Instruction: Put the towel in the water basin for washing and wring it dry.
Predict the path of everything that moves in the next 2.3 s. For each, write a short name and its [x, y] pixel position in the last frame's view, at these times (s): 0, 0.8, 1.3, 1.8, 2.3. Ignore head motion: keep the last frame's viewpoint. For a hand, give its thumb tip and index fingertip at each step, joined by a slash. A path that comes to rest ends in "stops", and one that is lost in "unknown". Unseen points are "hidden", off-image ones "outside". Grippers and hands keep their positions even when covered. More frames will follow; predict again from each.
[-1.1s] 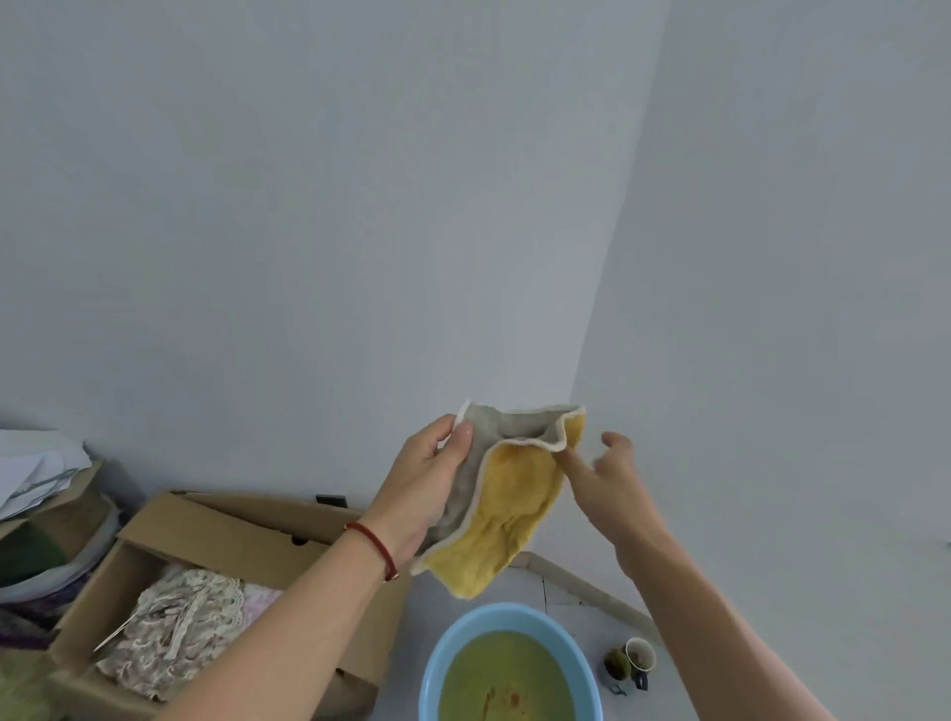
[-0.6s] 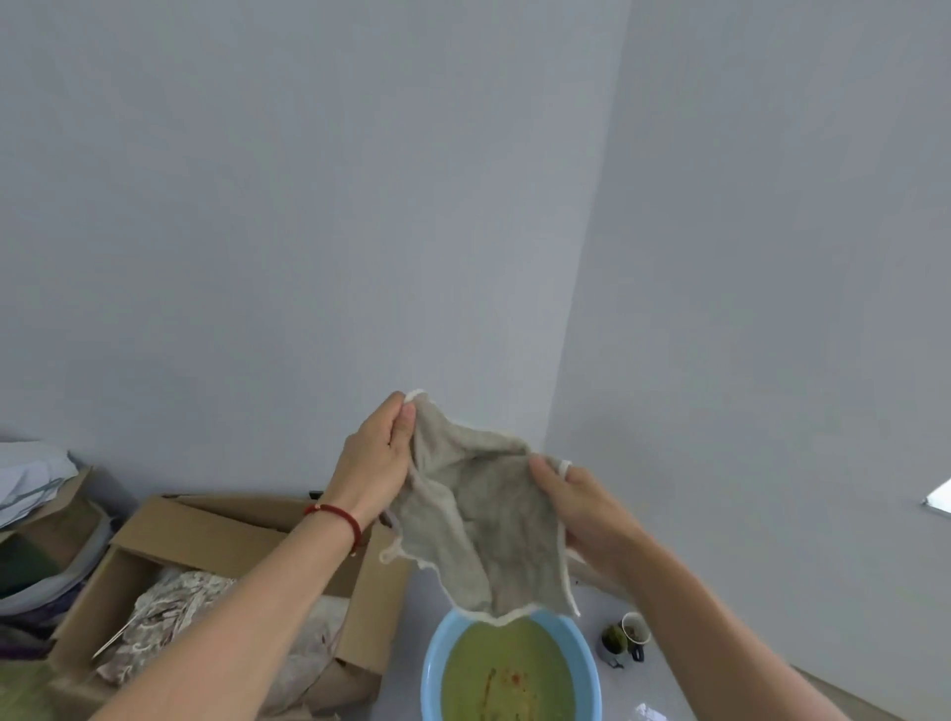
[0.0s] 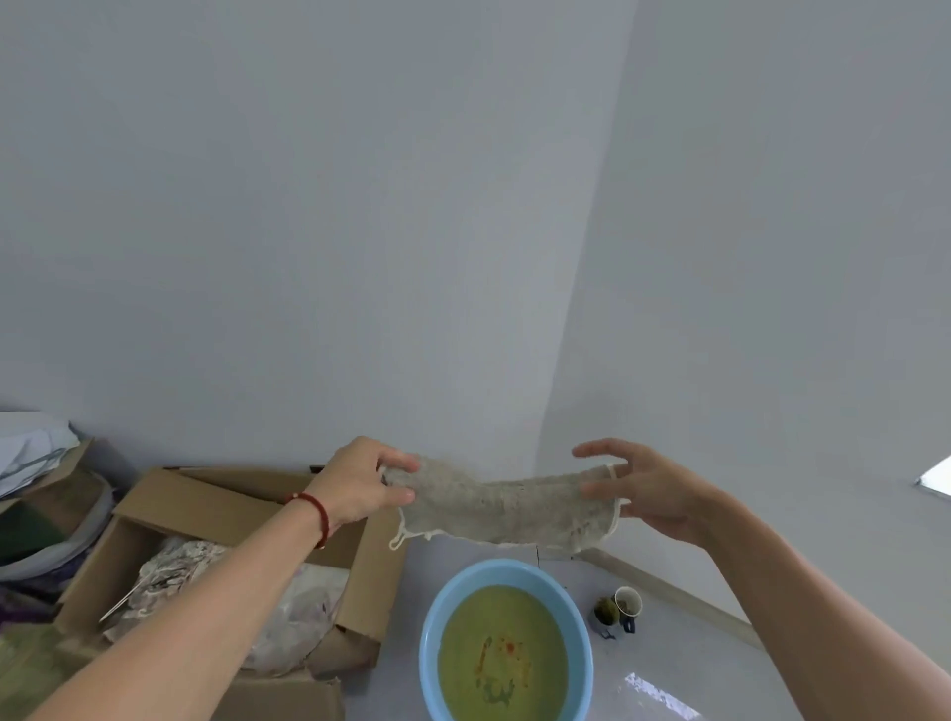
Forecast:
grey and yellow towel: [505, 505] [513, 463] [538, 583] [586, 643] [593, 663]
left hand: [414, 501]/[424, 465] [417, 412]/[428, 436] [490, 574]/[501, 523] [567, 645]/[575, 599] [573, 656]/[562, 637]
right hand: [583, 497]/[577, 460] [616, 413]/[611, 446] [581, 546]/[578, 529] [627, 627]/[604, 644] [618, 656]/[620, 646]

